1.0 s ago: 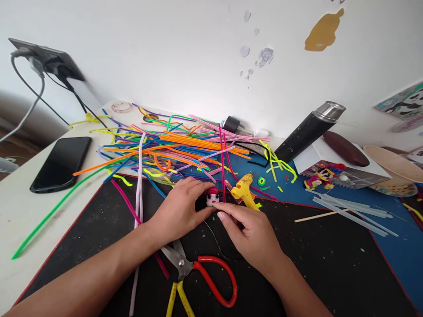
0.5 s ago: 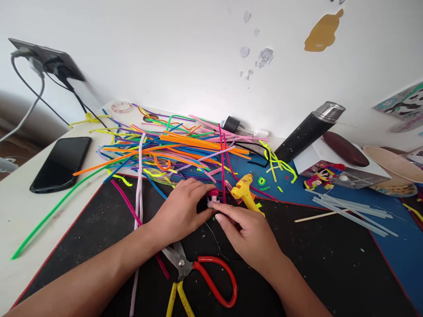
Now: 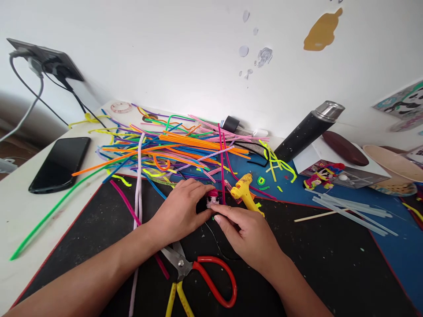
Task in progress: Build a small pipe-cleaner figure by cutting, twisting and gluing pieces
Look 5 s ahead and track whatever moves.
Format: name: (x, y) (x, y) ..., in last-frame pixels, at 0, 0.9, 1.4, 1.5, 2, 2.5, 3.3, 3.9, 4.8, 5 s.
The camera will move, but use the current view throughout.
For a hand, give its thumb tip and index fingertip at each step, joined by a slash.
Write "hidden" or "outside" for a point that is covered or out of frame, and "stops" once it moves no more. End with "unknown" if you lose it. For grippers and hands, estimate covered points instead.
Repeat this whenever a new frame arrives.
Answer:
left hand: (209, 206)/(215, 191) (211, 203)/(215, 187) (210, 204)/(215, 188) (210, 204)/(215, 188) (208, 201)/(214, 185) (209, 199)/(215, 181) (209, 198)/(216, 178) (216, 205)/(222, 187) (218, 210)/(223, 192) (216, 209)/(222, 193)
right hand: (219, 216)/(208, 206) (224, 210)/(212, 201) (223, 211)/(211, 202) (223, 212)/(211, 203) (228, 207)/(219, 201) (227, 208)/(218, 201) (222, 214)/(213, 204) (230, 206)/(227, 204) (229, 208)/(227, 212) (230, 210)/(229, 216)

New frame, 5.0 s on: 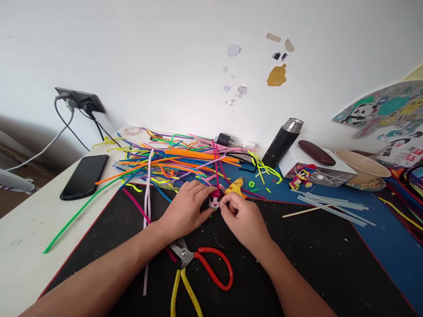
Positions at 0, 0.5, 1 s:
small pink and white pipe-cleaner figure head: (214, 201) (205, 187) (207, 190)
left hand: (213, 206)/(217, 191) (206, 194)/(206, 179) (207, 195)/(208, 180)
right hand: (223, 204)/(223, 210) (246, 187)/(247, 192) (221, 206)/(218, 207)

